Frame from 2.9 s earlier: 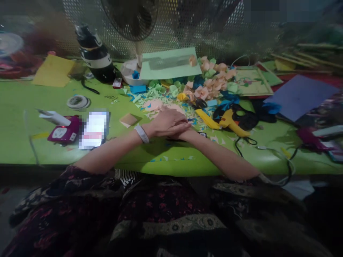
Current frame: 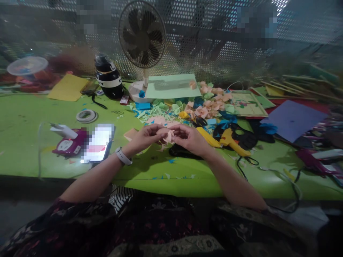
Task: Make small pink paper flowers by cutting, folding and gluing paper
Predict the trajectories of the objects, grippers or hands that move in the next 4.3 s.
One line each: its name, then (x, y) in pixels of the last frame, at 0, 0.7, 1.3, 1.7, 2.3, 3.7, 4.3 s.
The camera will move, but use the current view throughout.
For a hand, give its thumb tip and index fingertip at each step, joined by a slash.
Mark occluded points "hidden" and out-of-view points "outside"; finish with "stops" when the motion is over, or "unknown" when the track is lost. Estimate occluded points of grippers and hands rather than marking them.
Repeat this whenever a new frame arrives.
left hand: (168, 135)/(168, 132) (170, 139)/(170, 140) (170, 145)/(166, 146) (171, 148)/(168, 144) (164, 130)/(166, 126) (163, 133)/(167, 128) (165, 133)/(165, 120)
right hand: (170, 139)/(168, 131) (168, 143)/(162, 133) (169, 145)/(163, 140) (170, 138)/(168, 137) (171, 134)/(173, 136) (170, 135)/(171, 130) (173, 133)/(167, 129)

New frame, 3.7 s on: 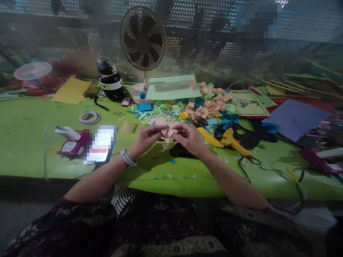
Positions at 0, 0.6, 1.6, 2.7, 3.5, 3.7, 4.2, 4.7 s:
folded pink paper flower: (169, 132) (167, 131) (158, 128) (168, 130) (167, 130) (166, 131) (170, 129) (169, 131)
left hand: (165, 134)/(168, 128) (166, 133)/(166, 121) (163, 130)/(162, 121) (164, 133)/(167, 123) (160, 127)/(163, 123) (162, 130)/(165, 126) (164, 133)/(167, 129) (165, 133)/(167, 131)
right hand: (171, 135)/(172, 131) (174, 133)/(168, 129) (159, 147)/(157, 126) (174, 132)/(171, 131) (176, 130)/(173, 129) (175, 131)/(173, 130) (177, 131)/(174, 125) (178, 129)/(176, 125)

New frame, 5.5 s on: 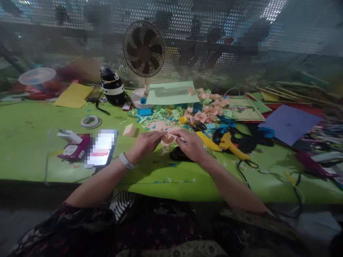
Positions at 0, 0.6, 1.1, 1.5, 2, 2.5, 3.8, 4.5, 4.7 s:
left hand: (162, 138)/(168, 134) (162, 139)/(168, 135) (162, 139)/(166, 136) (163, 140)/(167, 138) (165, 141)/(169, 133) (168, 153)/(169, 130) (164, 134)/(165, 130) (166, 140)/(168, 139) (166, 140)/(168, 138)
right hand: (174, 137)/(167, 135) (174, 138)/(166, 135) (173, 138)/(167, 135) (171, 139)/(167, 138) (170, 138)/(166, 136) (165, 157)/(164, 128) (172, 136)/(168, 136) (171, 137)/(169, 138) (172, 137)/(170, 139)

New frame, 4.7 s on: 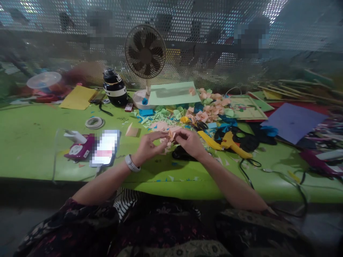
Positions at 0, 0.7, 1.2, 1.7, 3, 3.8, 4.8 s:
folded pink paper flower: (171, 136) (171, 138) (172, 133) (170, 133) (161, 135) (162, 132) (161, 131)
left hand: (168, 140)/(170, 137) (168, 141)/(172, 135) (169, 136)/(169, 133) (169, 136)/(168, 138) (160, 137)/(154, 142) (161, 132)/(156, 138) (158, 131)/(156, 137)
right hand: (174, 137)/(171, 138) (171, 138)/(170, 139) (173, 134)/(175, 136) (174, 136)/(174, 139) (192, 142)/(190, 140) (203, 122)/(200, 122) (210, 119)/(208, 121)

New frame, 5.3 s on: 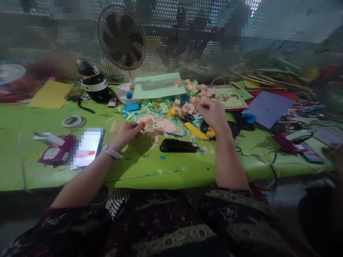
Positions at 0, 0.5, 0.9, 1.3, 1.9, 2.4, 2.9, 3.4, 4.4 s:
left hand: (143, 125)/(142, 131) (143, 124)/(142, 130) (144, 123)/(143, 130) (146, 122)/(143, 130) (146, 128)/(142, 136) (145, 128)/(139, 137) (146, 125)/(142, 131) (146, 133)/(145, 133) (147, 131)/(144, 135)
right hand: (197, 106)/(197, 110) (196, 106)/(196, 110) (192, 110)/(192, 112) (189, 112)/(189, 115) (183, 117)/(184, 120) (183, 117)/(184, 120) (191, 113)/(191, 115) (188, 118)/(188, 118) (174, 121)/(174, 122)

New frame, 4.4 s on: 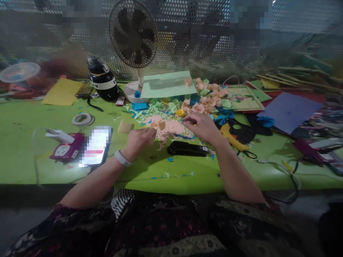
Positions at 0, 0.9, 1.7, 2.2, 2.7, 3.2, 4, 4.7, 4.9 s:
folded pink paper flower: (158, 125) (155, 130) (153, 130) hidden hidden hidden hidden hidden hidden
pink paper square: (125, 127) (125, 127) hidden hidden hidden (160, 122) (153, 123) (149, 121) (147, 119)
black-handled scissors: hidden hidden hidden hidden hidden (196, 118) (204, 120) (207, 118) (191, 115)
left hand: (155, 132)/(152, 136) (152, 127)/(148, 131) (131, 122)/(124, 119) (157, 128)/(161, 124) (160, 131)/(163, 133) (162, 127)/(157, 129) (160, 126)/(158, 125) (158, 123)/(156, 124) (155, 122)/(154, 122)
right hand: (184, 123)/(183, 124) (183, 123)/(183, 124) (190, 119)/(191, 120) (173, 125)/(171, 125) (177, 122)/(173, 122) (200, 118)/(199, 115) (204, 127)/(206, 127) (210, 123)/(212, 122) (190, 127)/(192, 123)

